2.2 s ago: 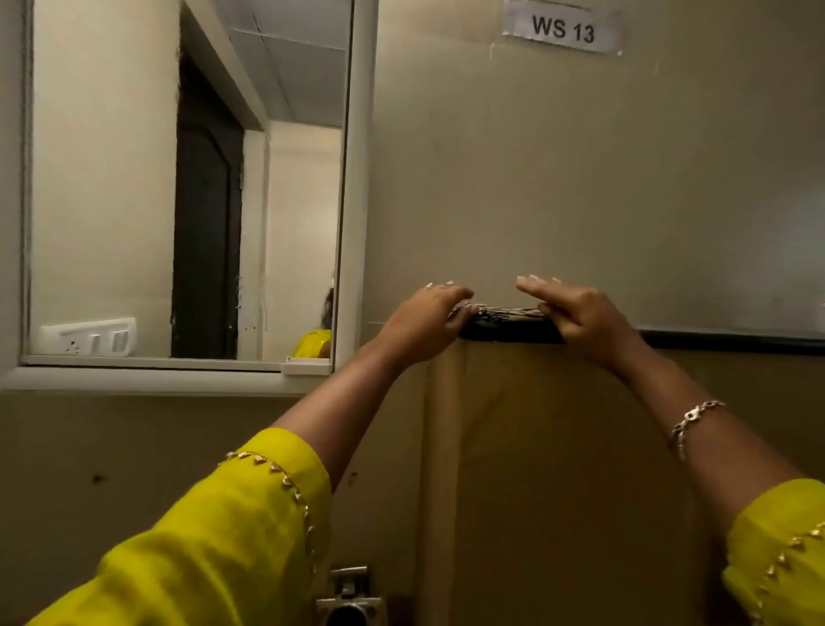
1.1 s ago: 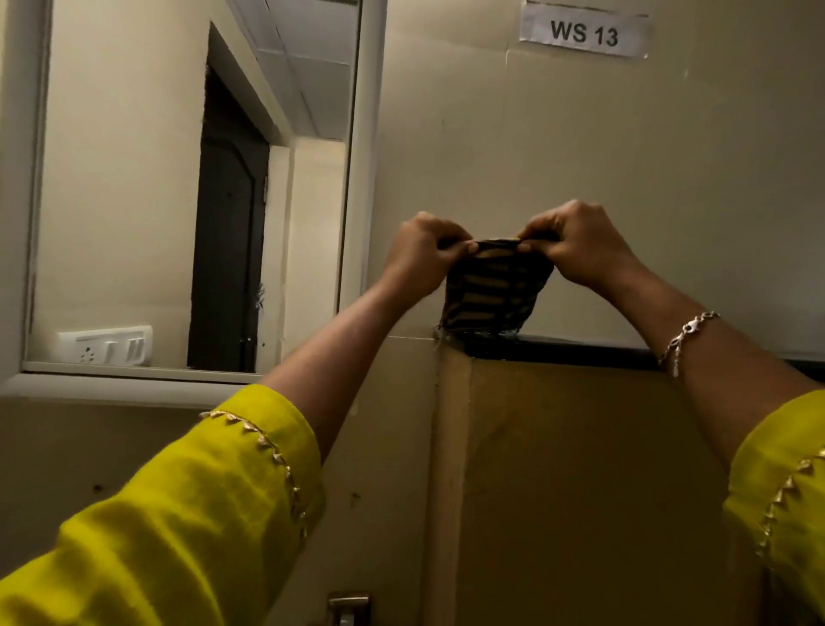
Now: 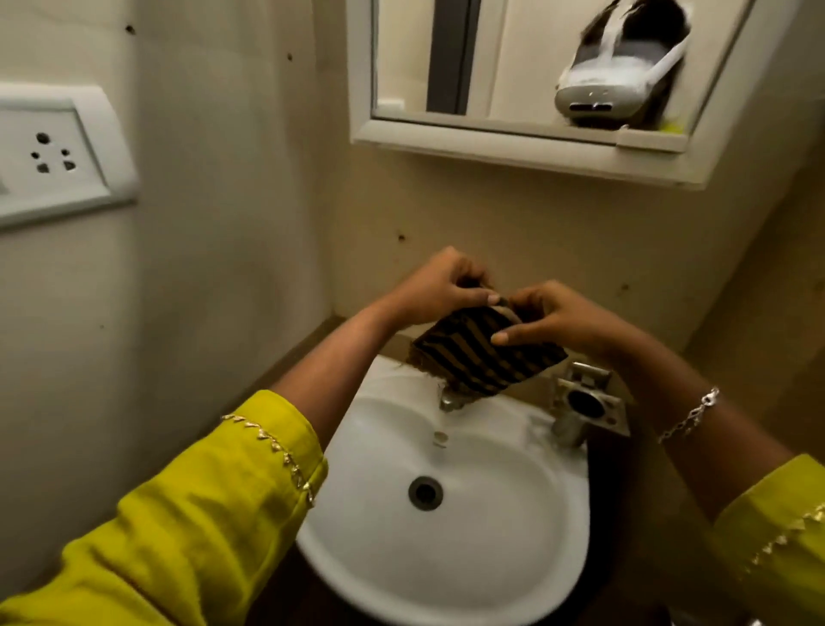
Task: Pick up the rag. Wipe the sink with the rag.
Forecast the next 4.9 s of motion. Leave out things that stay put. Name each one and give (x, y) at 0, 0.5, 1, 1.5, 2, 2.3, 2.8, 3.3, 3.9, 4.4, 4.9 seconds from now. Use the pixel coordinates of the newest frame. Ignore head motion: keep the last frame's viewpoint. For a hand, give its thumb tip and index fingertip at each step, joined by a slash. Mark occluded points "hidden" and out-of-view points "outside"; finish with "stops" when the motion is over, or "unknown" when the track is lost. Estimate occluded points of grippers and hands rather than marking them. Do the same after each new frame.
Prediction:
black and tan checkered rag: (485, 348) (412, 455) (397, 439) (400, 369) (408, 393) (412, 393) (417, 384) (411, 381) (365, 369) (340, 390) (370, 379)
left hand: (494, 295)/(495, 301) (367, 403)/(364, 400) (314, 465)/(307, 417) (309, 511)/(308, 443) (301, 481)/(313, 458) (301, 484)/(313, 441) (305, 504)/(317, 454) (309, 470)/(315, 425) (311, 503)/(320, 453) (307, 500)/(314, 449) (310, 455)/(317, 417)
right hand: (494, 335)/(486, 325) (411, 435)/(406, 438) (401, 427)/(396, 425) (403, 385)/(395, 360) (391, 395)/(404, 401) (389, 419)/(410, 414) (408, 407)/(419, 379) (404, 394)/(413, 376) (348, 372)/(359, 370) (321, 398)/(325, 392) (355, 382)/(362, 364)

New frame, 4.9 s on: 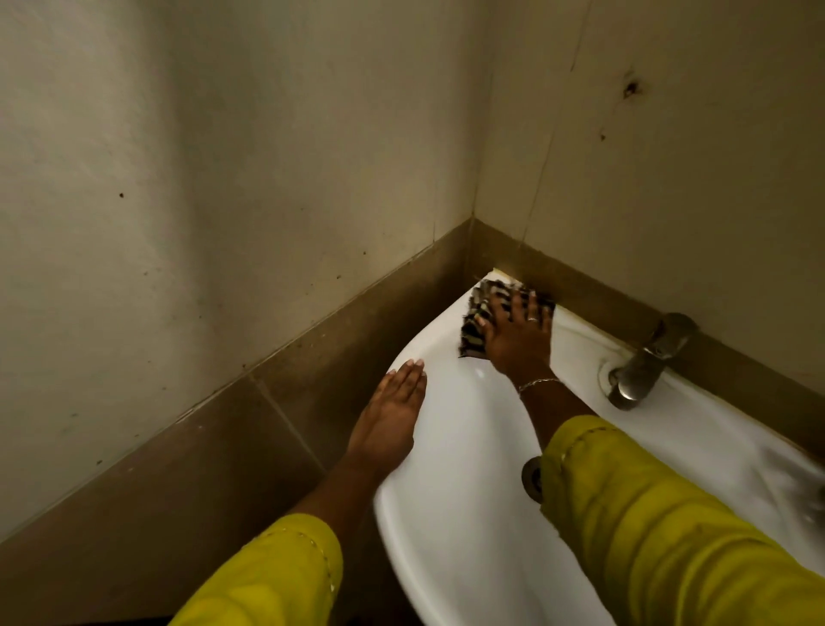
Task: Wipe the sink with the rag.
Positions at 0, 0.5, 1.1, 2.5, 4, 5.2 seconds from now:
black and tan checkered rag: (504, 318) (541, 336) (427, 344) (414, 501) outside (804, 533)
left hand: (410, 399)/(426, 356) (405, 409)/(421, 368) (415, 383)/(388, 344) (416, 411)/(412, 388) outside outside
right hand: (484, 319)/(496, 295) (513, 339)/(542, 316) (383, 401)/(391, 362) (384, 465)/(401, 433) outside (732, 511)/(795, 481)

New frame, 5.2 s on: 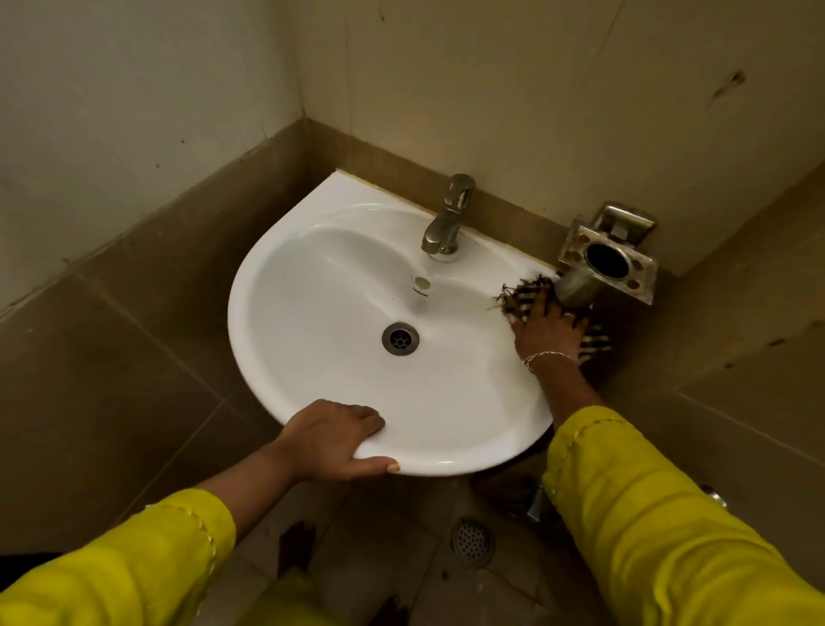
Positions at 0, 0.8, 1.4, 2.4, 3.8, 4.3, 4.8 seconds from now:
black and tan checkered rag: (552, 316) (487, 268) (445, 280) (358, 238) (272, 290) (307, 390) (335, 416)
left hand: (388, 466)/(384, 417) (395, 463)/(373, 423) (398, 461)/(372, 423) (398, 461)/(368, 429) unknown
right hand: (513, 315)/(548, 287) (443, 263)/(462, 244) (426, 311)/(420, 270) (330, 234)/(335, 205) (250, 290)/(263, 257) (298, 400)/(283, 368) (289, 416)/(297, 383)

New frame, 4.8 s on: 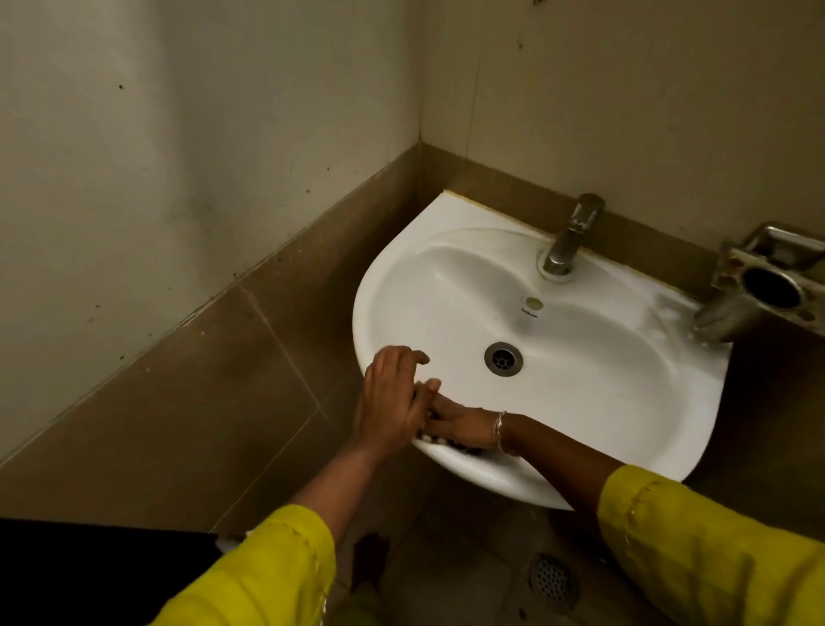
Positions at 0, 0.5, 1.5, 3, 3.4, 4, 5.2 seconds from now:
black and tan checkered rag: (449, 434) (482, 441) (586, 468) (474, 278) (412, 310) (472, 436) (504, 328)
left hand: (434, 369)/(423, 359) (443, 368)/(417, 377) (432, 378)/(411, 390) (431, 373)/(422, 370) (436, 363)/(423, 346) (437, 361)/(425, 345) (432, 367)/(421, 358)
right hand: (408, 430)/(409, 397) (440, 426)/(432, 405) (561, 469)/(536, 448) (476, 297)/(461, 289) (412, 314)/(415, 287) (472, 442)/(443, 416) (498, 341)/(500, 346)

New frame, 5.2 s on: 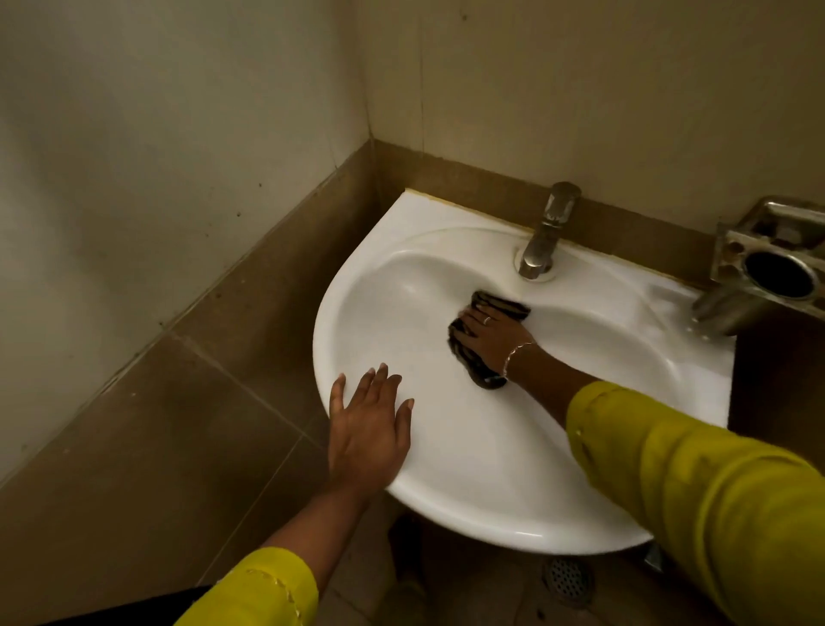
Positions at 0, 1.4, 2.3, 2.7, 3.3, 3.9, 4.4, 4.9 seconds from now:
black and tan checkered rag: (486, 336) (561, 442) (470, 351) (410, 366) (573, 422) (506, 414) (463, 396) (515, 447)
right hand: (480, 351)/(484, 355) (547, 457)/(515, 419) (460, 354)/(456, 323) (397, 391)/(386, 349) (556, 440)/(521, 419) (492, 427)/(466, 391) (462, 415)/(433, 372) (514, 426)/(486, 411)

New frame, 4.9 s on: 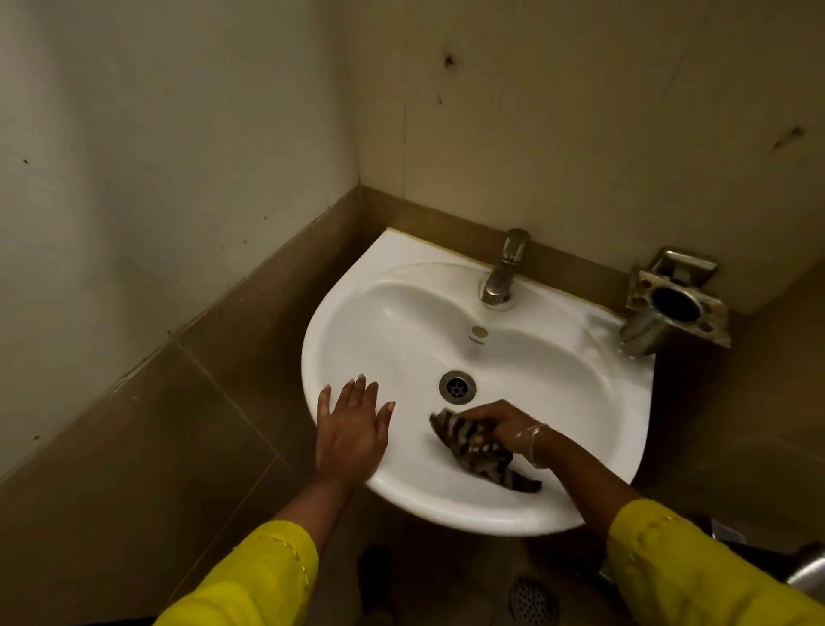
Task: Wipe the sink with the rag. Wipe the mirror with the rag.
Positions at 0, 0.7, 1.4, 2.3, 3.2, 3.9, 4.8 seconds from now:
black and tan checkered rag: (478, 449) (520, 379) (577, 352) (545, 313) (592, 186) outside hidden
left hand: (387, 405)/(372, 401) (494, 358)/(487, 347) (700, 420)/(570, 304) (588, 202)/(615, 197) outside outside unknown
right hand: (478, 430)/(454, 419) (543, 356)/(522, 352) (577, 219)/(592, 249) (593, 206)/(561, 215) (592, 211)/(608, 180) outside unknown

